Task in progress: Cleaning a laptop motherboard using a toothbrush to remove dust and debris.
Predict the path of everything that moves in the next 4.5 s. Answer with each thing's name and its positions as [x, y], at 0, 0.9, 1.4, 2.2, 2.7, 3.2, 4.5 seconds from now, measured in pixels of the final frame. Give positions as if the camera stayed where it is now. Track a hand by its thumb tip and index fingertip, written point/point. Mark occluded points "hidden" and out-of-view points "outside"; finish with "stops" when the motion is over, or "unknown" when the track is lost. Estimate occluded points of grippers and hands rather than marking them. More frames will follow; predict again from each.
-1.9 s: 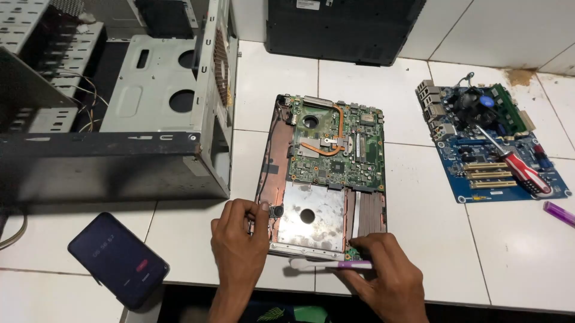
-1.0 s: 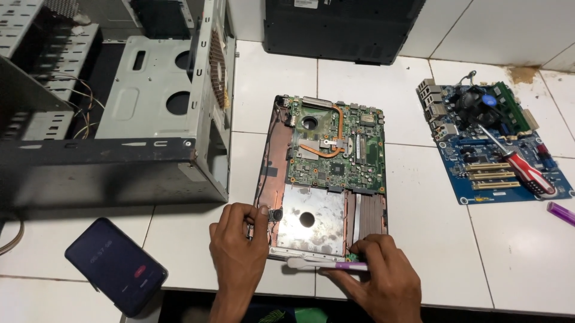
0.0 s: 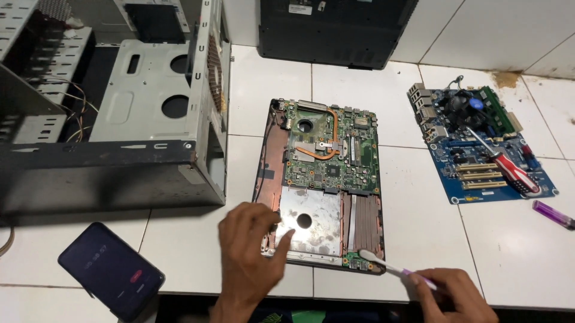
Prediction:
white and purple toothbrush: [402, 271] [391, 280] [397, 278] [402, 281] [392, 282] [384, 279] [399, 284]
left hand: [290, 231]/[277, 221] [327, 264]/[325, 235] stops
right hand: [410, 271]/[416, 269] [399, 275]/[398, 282] [407, 275]/[407, 281] [411, 281]/[411, 283] [399, 277]/[401, 283] [391, 276]/[394, 281] [405, 285]/[410, 286]

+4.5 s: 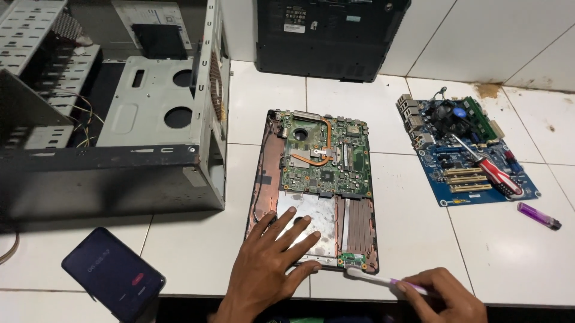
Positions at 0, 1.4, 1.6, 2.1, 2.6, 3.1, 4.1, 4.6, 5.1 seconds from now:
white and purple toothbrush: [391, 281] [381, 279] [349, 278] [327, 242] [329, 244] [358, 260] [354, 258] [407, 198] [366, 264]
opened laptop with exposed green motherboard: [314, 188] [314, 188] [314, 188] [314, 188] [314, 188] [314, 188] [320, 190] [320, 182] [327, 192]
left hand: [319, 264]/[319, 234] [284, 261]/[280, 232] [285, 261]/[282, 231] [285, 261]/[283, 230] [285, 260]/[281, 232] [287, 260]/[296, 233] [278, 246]/[244, 213] [271, 225]/[255, 187] [273, 223]/[269, 209]
right hand: [396, 282]/[402, 282] [387, 281]/[396, 285] [356, 280]/[362, 282] [339, 257]/[337, 244] [337, 264]/[333, 244] [378, 275]/[361, 264] [357, 265]/[341, 247] [414, 217]/[407, 196] [377, 299]/[374, 265]

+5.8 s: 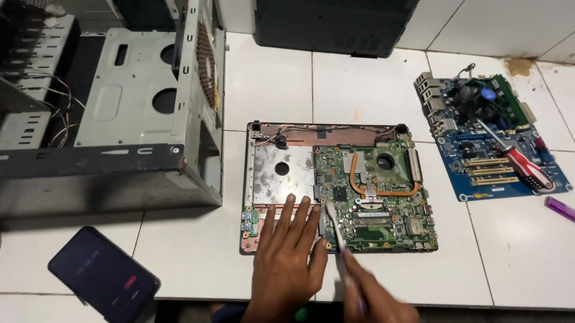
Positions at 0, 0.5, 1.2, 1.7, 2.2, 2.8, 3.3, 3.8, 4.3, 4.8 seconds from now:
white and purple toothbrush: [342, 248] [334, 228] [348, 258] [343, 237] [345, 187] [369, 185] [372, 232] [413, 257] [381, 257] [394, 249]
left hand: [323, 239]/[319, 208] [324, 242]/[320, 209] [327, 245]/[319, 212] [328, 245]/[321, 212] [326, 245]/[319, 213] [327, 245]/[318, 212] [326, 245]/[319, 213] [329, 245]/[321, 212] [321, 250]/[320, 212] [321, 253]/[320, 211]
right hand: [355, 276]/[346, 251] [338, 255]/[336, 231] [363, 293]/[351, 267] [358, 272]/[348, 243] [345, 219]/[343, 193] [383, 211]/[374, 188] [383, 267]/[381, 241] [427, 288]/[426, 261] [397, 288]/[389, 264] [415, 270]/[402, 250]

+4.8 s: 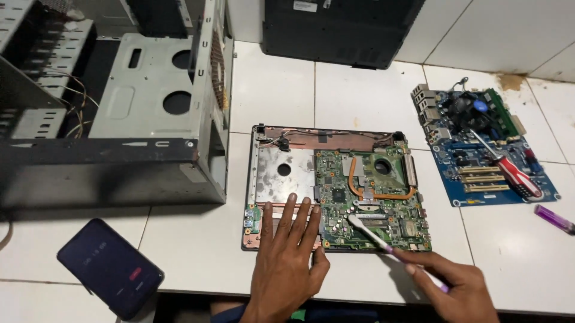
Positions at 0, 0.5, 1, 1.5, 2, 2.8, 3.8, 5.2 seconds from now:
white and purple toothbrush: [388, 249] [376, 236] [371, 228] [373, 238] [370, 248] [403, 266] [429, 265] [463, 257]
right hand: [408, 269]/[396, 250] [399, 252]/[388, 237] [393, 243]/[387, 223] [387, 240]/[391, 238] [382, 257]/[387, 255] [418, 277]/[419, 268] [437, 277]/[442, 263] [487, 268]/[485, 259]

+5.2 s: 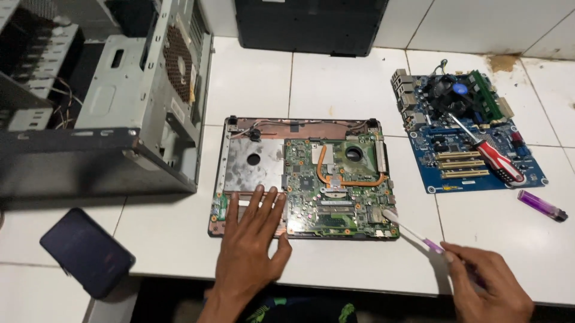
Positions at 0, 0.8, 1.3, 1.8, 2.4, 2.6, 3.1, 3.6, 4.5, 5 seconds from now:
white and purple toothbrush: [427, 242] [422, 211] [440, 244] [422, 267] [407, 211] [413, 206] [394, 207] [370, 194] [411, 186] [429, 183]
right hand: [449, 253]/[448, 244] [441, 216]/[442, 208] [459, 254]/[460, 252] [439, 279]/[441, 285] [421, 223]/[418, 213] [427, 213]/[427, 205] [407, 216]/[410, 209] [380, 200]/[385, 198] [425, 197]/[418, 186] [441, 199]/[439, 184]

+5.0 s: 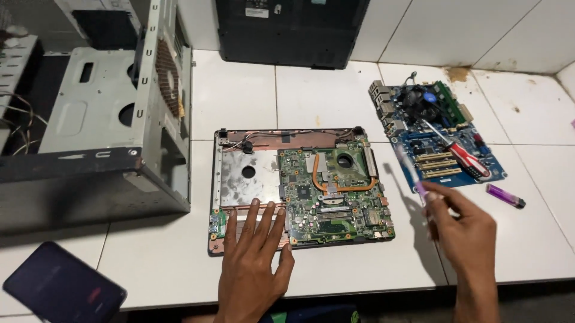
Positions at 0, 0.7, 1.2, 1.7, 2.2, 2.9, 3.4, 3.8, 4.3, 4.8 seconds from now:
white and purple toothbrush: [418, 185] [396, 185] [398, 211] [419, 214] [404, 216] [424, 233] [406, 233] [388, 236] [360, 232] [342, 228]
right hand: [431, 199]/[427, 185] [403, 198]/[402, 183] [412, 230]/[404, 211] [431, 206]/[443, 220] [413, 213]/[425, 219] [435, 230]/[442, 234] [416, 234]/[428, 231] [399, 252]/[404, 248] [378, 246]/[370, 229] [361, 246]/[348, 229]

